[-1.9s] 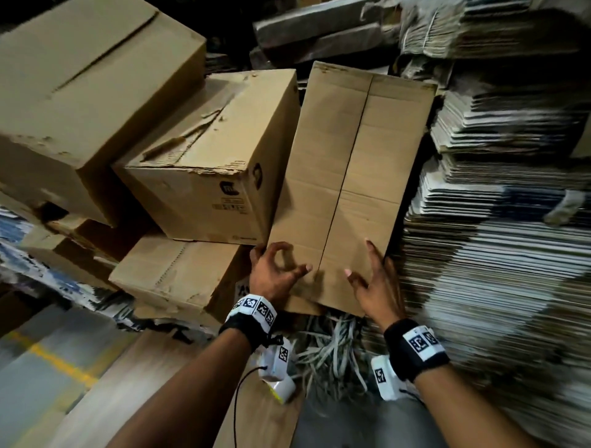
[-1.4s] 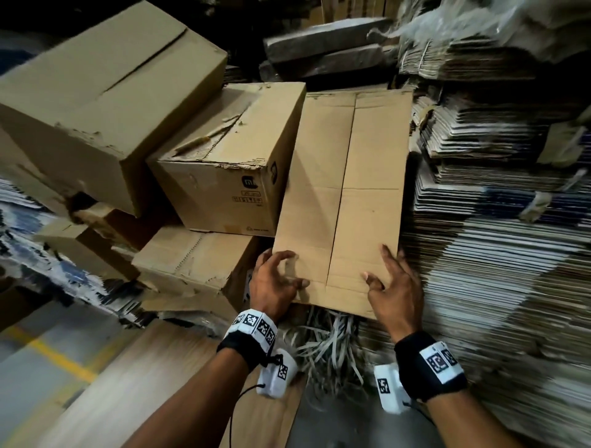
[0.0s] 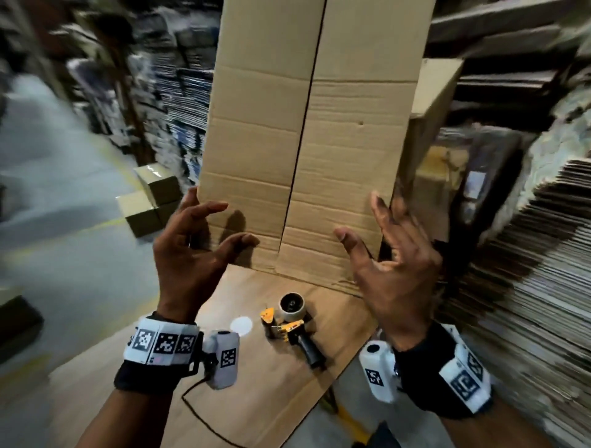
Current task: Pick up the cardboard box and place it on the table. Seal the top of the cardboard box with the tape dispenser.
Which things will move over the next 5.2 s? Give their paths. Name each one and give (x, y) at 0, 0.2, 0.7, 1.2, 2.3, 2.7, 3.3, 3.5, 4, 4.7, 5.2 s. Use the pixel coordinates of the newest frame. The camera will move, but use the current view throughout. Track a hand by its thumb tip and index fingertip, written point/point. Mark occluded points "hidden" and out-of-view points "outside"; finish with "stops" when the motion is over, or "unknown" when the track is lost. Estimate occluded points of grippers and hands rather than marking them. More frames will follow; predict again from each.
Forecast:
long brown cardboard box: (309, 120) (217, 133) (168, 294) (199, 308) (192, 309) (237, 313) stops
orange and black tape dispenser: (292, 325) (292, 325) (292, 325) (292, 325) (269, 287) (219, 287) (179, 287) (160, 294) (138, 301) (139, 296) (142, 300)
left hand: (249, 239)/(221, 210) (165, 263)/(134, 236) (134, 362)/(110, 341) (159, 344)/(134, 328) (185, 364)/(185, 319) (200, 336)/(176, 322) (133, 379)/(128, 376) (87, 354)/(107, 355) (82, 356)/(83, 353) (74, 364)/(102, 354) (110, 372)/(100, 364)
right hand: (343, 230)/(375, 199) (257, 239)/(280, 205) (207, 319)/(220, 299) (257, 326)/(255, 310) (304, 299)/(287, 298) (262, 296)/(241, 281) (219, 303)/(197, 278) (203, 308)/(180, 285) (182, 317)/(166, 303) (179, 311)/(159, 283) (182, 313)/(158, 282)

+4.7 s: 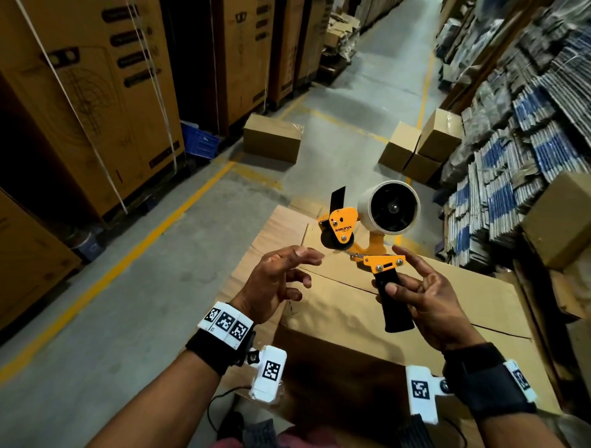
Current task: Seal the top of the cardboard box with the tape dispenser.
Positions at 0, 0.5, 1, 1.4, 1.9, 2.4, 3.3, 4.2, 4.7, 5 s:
orange and black tape dispenser: (371, 238) (369, 243) (349, 246) (357, 257) (355, 262) (353, 267) (355, 269) (355, 266) (349, 264) (348, 266)
left hand: (306, 246)/(319, 255) (310, 269)/(309, 254) (282, 253)/(294, 244) (269, 253)/(276, 242) (288, 260)/(285, 245) (295, 251)/(288, 227) (324, 288)/(293, 253) (333, 258)/(342, 200) (328, 272)/(309, 212) (337, 312)/(295, 240)
right hand: (389, 293)/(394, 247) (386, 294)/(396, 246) (372, 285)/(382, 248) (385, 291)/(391, 259) (385, 295)/(389, 262) (385, 301)/(383, 260) (380, 298)/(379, 253) (371, 269)/(385, 212) (377, 293)/(395, 226) (387, 303)/(380, 271)

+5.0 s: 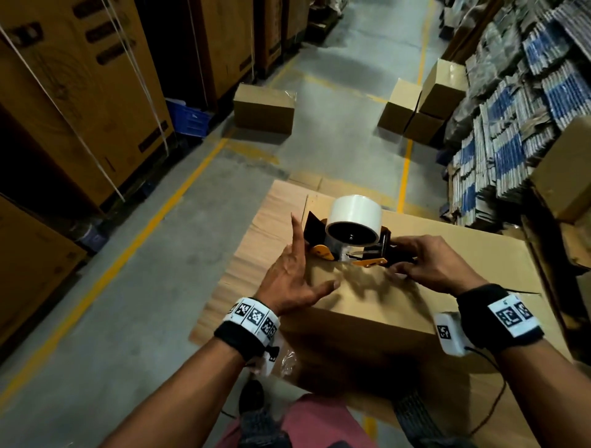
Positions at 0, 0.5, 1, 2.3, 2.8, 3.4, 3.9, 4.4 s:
orange and black tape dispenser: (351, 236) (382, 236) (427, 255) (386, 245) (399, 245) (474, 278) (442, 271) (443, 269)
left hand: (342, 284)/(293, 215) (349, 285)/(304, 216) (347, 285)/(321, 235) (361, 288)/(334, 235) (363, 292)/(341, 243) (362, 293)/(342, 243) (334, 287)/(318, 238) (382, 311)/(354, 251)
right hand: (393, 270)/(385, 239) (429, 266)/(418, 243) (474, 288)/(464, 266) (423, 283)/(420, 260) (445, 278)/(435, 265) (518, 308)/(504, 288) (489, 307)/(477, 286) (487, 305)/(475, 291)

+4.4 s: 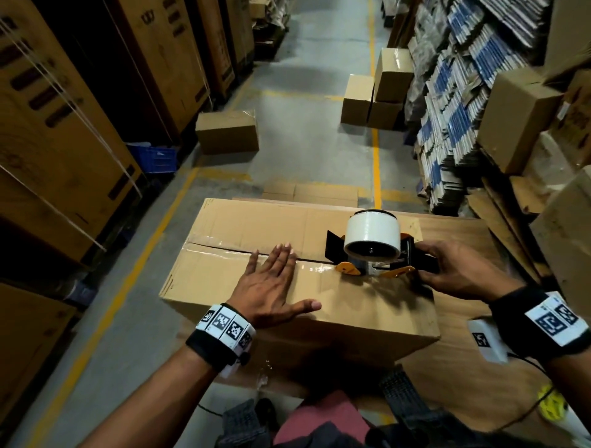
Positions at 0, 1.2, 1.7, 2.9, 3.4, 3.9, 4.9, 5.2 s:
orange and black tape dispenser: (374, 248) (465, 255) (458, 269) (470, 273) (474, 272) (517, 293) (473, 285) (486, 313)
left hand: (317, 301)/(293, 250) (359, 303)/(332, 253) (359, 304)/(334, 255) (457, 332)/(416, 269) (453, 330)/(415, 273) (457, 330)/(418, 270) (454, 318)/(439, 273) (453, 304)/(436, 262)
right hand: (418, 273)/(407, 261) (514, 281)/(490, 259) (508, 296)/(486, 279) (488, 304)/(488, 297) (514, 302)/(518, 294) (568, 334)/(544, 314) (541, 323)/(520, 302) (544, 361)/(536, 346)

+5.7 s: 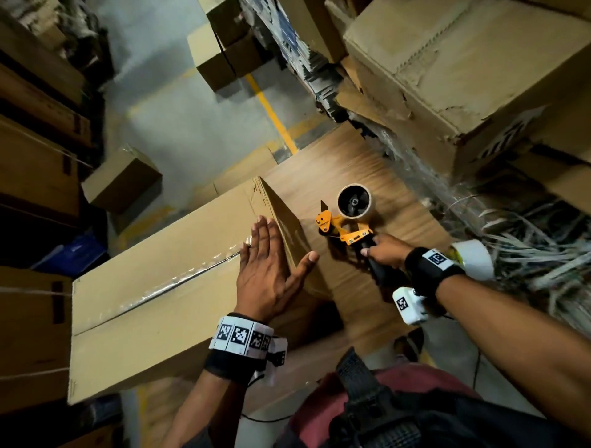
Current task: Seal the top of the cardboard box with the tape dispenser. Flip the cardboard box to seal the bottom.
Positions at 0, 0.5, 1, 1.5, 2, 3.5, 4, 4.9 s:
left hand: (310, 254)/(271, 221) (298, 258)/(269, 224) (298, 265)/(261, 227) (265, 282)/(225, 249) (222, 292)/(193, 269) (106, 381)/(96, 346) (29, 415)/(82, 363) (29, 415)/(98, 346)
right hand: (362, 252)/(365, 254) (284, 234)/(281, 217) (289, 240)/(299, 222) (259, 223)/(268, 213) (261, 220)/(269, 217) (134, 357)/(146, 301) (86, 400)/(90, 343) (81, 433)/(85, 376)

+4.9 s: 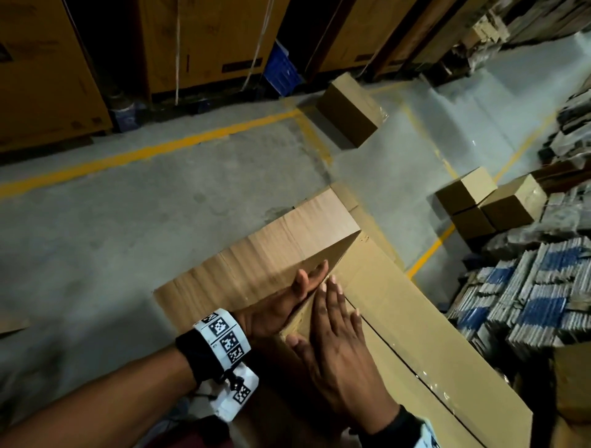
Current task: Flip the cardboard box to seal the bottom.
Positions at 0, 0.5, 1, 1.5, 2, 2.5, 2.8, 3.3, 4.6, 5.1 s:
long brown cardboard box: (392, 356) (392, 356) (394, 371) (384, 338) (386, 316) (406, 333) (399, 328) (409, 327) stops
left hand: (313, 272)/(331, 267) (384, 342)/(372, 287) outside (337, 397)/(355, 387) outside/(362, 401) (343, 437)/(373, 388) (357, 444)/(377, 403) outside/(408, 427) outside/(425, 423) (421, 436)/(401, 377)
right hand: (293, 338)/(320, 285) (361, 402)/(364, 352) outside outside outside/(460, 427) outside outside outside outside outside

